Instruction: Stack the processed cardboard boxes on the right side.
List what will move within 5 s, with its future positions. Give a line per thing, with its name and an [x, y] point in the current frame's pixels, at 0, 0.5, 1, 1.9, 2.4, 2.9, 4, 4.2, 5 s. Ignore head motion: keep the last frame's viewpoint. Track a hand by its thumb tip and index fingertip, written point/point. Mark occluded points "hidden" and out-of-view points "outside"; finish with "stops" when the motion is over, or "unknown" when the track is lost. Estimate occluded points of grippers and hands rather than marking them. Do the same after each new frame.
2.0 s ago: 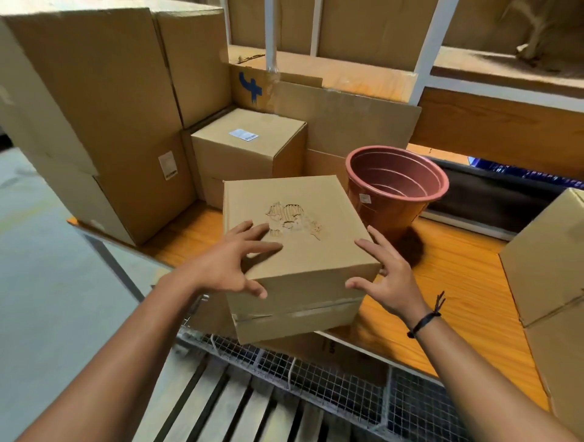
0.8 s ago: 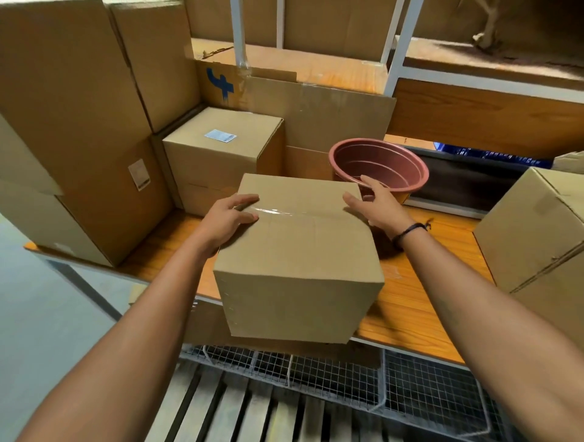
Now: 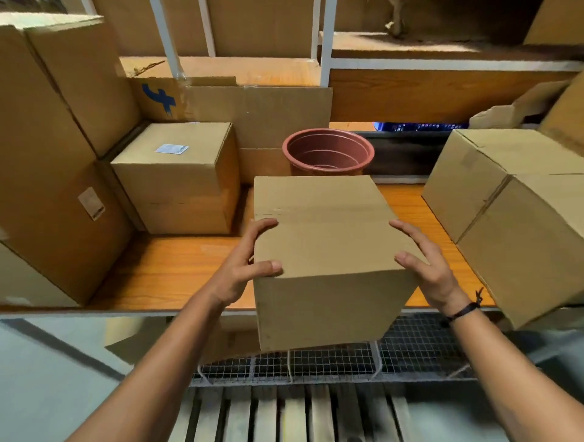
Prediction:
cardboard box with torn patch: [328, 255] [516, 220] [565, 132] [583, 87] outside outside [514, 117] stops
left hand: [281, 267]/[282, 225] [473, 221]/[443, 168] [547, 93]/[505, 64] outside/[567, 20] outside/[581, 18] [582, 96]/[569, 38] [516, 116]/[504, 80] [449, 125]/[439, 91] [155, 191]/[141, 172]
right hand: [395, 253]/[388, 223] outside outside outside outside outside outside [513, 95]/[513, 66] [232, 183]/[230, 158]

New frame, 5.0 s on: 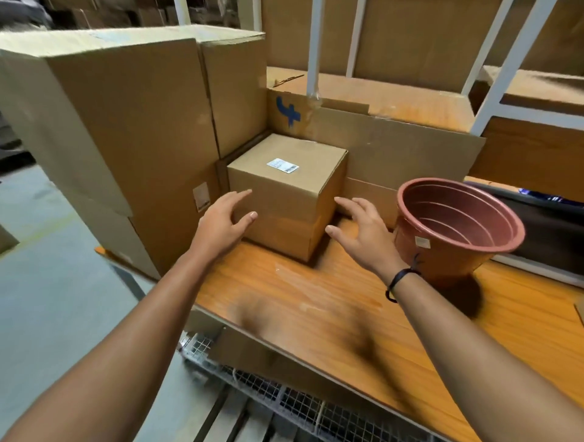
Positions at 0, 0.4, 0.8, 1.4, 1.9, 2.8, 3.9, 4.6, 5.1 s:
small taped cardboard box: [288, 193] [288, 193] [287, 196] [297, 234] [296, 250] [311, 267] stops
left hand: [253, 211]/[248, 188] [254, 197]/[244, 170] [251, 189]/[241, 165] [243, 215]/[238, 200] [226, 219]/[228, 216] [266, 238]/[259, 216] [261, 220]/[275, 207] [283, 233]/[295, 221] [284, 233]/[295, 220]
right hand: [330, 226]/[337, 198] [293, 197]/[318, 166] [292, 196]/[310, 176] [296, 247]/[326, 222] [282, 270]/[319, 244] [338, 253]/[360, 227] [294, 232]/[294, 228] [333, 246]/[329, 244] [331, 243]/[320, 243]

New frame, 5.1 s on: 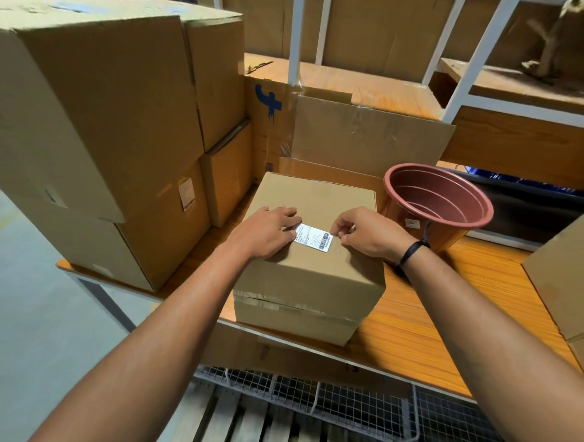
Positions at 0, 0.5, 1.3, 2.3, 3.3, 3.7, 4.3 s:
white barcode label with blue back: [313, 238] [313, 238] [313, 238] [313, 237] [309, 222] [300, 208] [306, 205]
left hand: [297, 227]/[303, 213] [298, 229]/[303, 215] [297, 228]/[303, 213] [299, 228]/[303, 213] [295, 223]/[305, 216] [295, 229]/[287, 208] [276, 202]/[280, 208]
right hand: [345, 233]/[333, 234] [355, 233]/[340, 239] [338, 248]/[339, 245] [331, 247]/[331, 240] [326, 214]/[329, 216] [314, 188]/[315, 190] [331, 192]/[329, 190]

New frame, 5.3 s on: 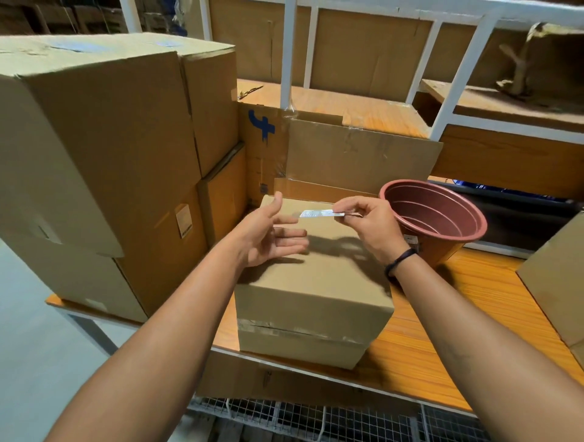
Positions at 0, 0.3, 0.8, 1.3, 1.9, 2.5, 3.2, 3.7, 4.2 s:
small taped cardboard box: [313, 281] [313, 281] [313, 281] [313, 281] [313, 281] [310, 279] [316, 291] [317, 248] [311, 273]
white barcode label with blue back: [319, 213] [333, 221] [392, 208] [412, 211] hidden hidden hidden hidden hidden
left hand: [288, 199]/[302, 222] [319, 223]/[320, 219] [375, 206]/[363, 192] [369, 234]/[362, 218] [369, 233]/[360, 218] [298, 253]/[279, 221] [283, 238]/[278, 204] [271, 231]/[268, 223] [275, 221]/[277, 232]
right hand: [340, 218]/[336, 212] [372, 230]/[350, 217] [402, 216]/[400, 211] [422, 216]/[425, 213] [400, 203]/[398, 191] [350, 260]/[360, 234] [376, 218]/[377, 227] [375, 221]/[378, 206] [358, 217]/[356, 226]

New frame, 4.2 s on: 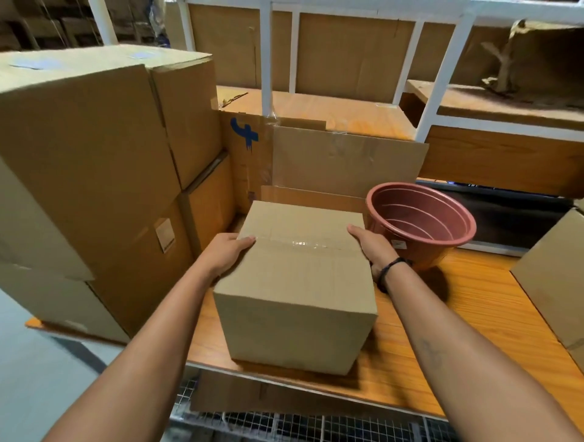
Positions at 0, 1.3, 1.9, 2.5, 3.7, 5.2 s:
small taped cardboard box: [297, 284] [396, 363] outside outside outside outside
left hand: [255, 234]/[258, 245] [343, 349]/[342, 284] outside outside outside outside
right hand: [342, 225]/[342, 234] [488, 377]/[471, 323] outside outside unknown

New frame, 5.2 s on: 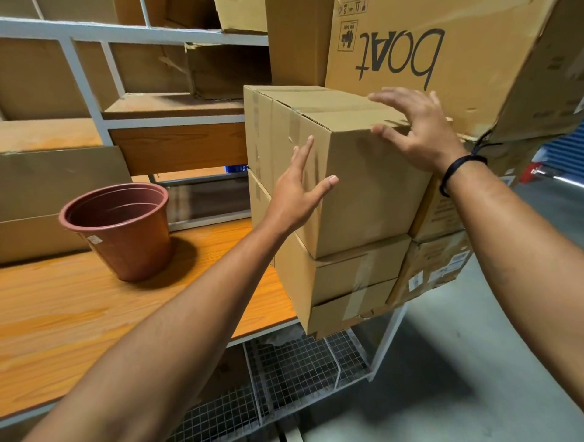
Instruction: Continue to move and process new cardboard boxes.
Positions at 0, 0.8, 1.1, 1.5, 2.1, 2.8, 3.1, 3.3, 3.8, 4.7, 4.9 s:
small taped cardboard box: [351, 178] [219, 194] hidden hidden hidden hidden hidden hidden hidden hidden hidden
left hand: [335, 174]/[307, 133] outside outside outside unknown
right hand: [372, 121]/[371, 96] outside outside outside unknown

